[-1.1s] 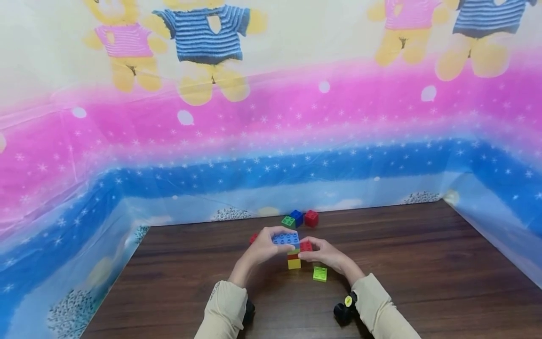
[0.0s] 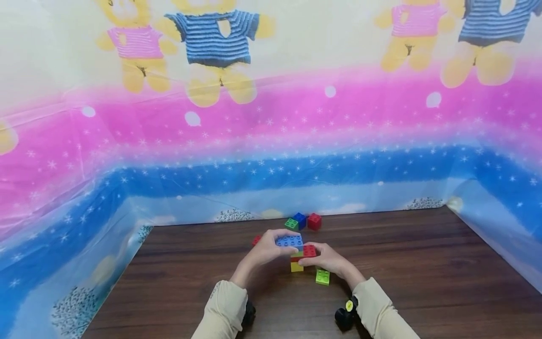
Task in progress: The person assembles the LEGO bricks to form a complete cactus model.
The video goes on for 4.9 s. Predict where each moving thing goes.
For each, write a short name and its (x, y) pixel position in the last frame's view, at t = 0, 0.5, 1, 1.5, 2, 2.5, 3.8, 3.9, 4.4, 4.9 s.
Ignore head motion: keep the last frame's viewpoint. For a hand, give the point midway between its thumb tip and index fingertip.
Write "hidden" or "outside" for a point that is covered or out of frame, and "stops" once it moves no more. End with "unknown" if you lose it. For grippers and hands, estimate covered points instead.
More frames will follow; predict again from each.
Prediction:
left hand: (293, 239) (292, 238) (289, 238) (287, 238) (282, 239) (265, 226) (258, 239) (258, 239) (259, 235) (263, 232)

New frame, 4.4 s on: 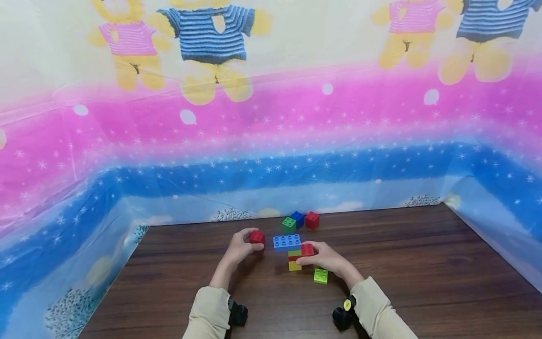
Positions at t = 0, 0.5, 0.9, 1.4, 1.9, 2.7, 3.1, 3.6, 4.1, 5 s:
red square LEGO brick: (257, 238) (261, 234) (260, 232) (265, 229) (267, 228) (272, 230) stops
left hand: (256, 234) (260, 231) (261, 229) (265, 229) (267, 228) (273, 229) (274, 230) stops

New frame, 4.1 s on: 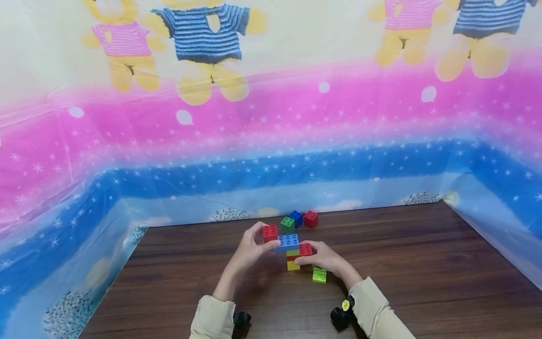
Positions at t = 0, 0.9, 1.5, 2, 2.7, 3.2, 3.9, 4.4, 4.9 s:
right hand: (289, 249) (290, 249) (290, 249) (289, 249) (290, 250) (290, 250) (293, 248) (307, 256) (307, 265)

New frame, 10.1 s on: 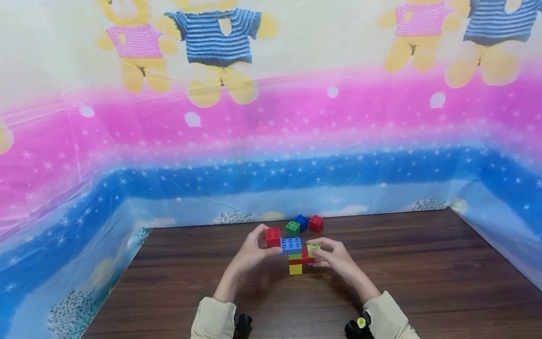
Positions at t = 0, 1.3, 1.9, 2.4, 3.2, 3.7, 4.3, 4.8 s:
right hand: (302, 242) (302, 242) (302, 242) (303, 238) (313, 220) stops

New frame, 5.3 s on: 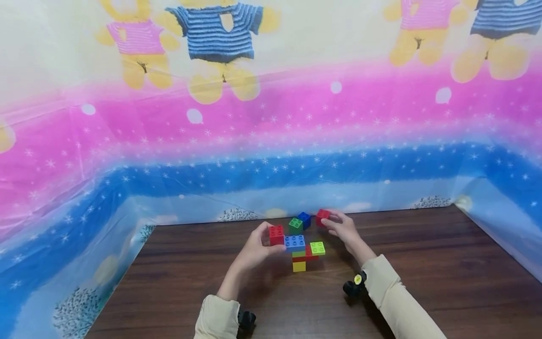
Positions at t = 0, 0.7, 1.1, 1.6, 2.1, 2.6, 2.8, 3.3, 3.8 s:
light blue long LEGO brick: (294, 243) (290, 239) (286, 237) stops
yellow, red and green LEGO stack: (301, 260) (298, 256) (293, 254) stops
red square LEGO brick: (277, 234) (273, 232) (269, 229) stops
lime green flat LEGO brick: (318, 248) (314, 245) (308, 243) stops
red square LEGO brick: (324, 218) (319, 220) (316, 225) (314, 229) stops
left hand: (277, 236) (274, 233) (270, 230) stops
right hand: (318, 212) (315, 214) (310, 218) (309, 222) (309, 225) (305, 228) stops

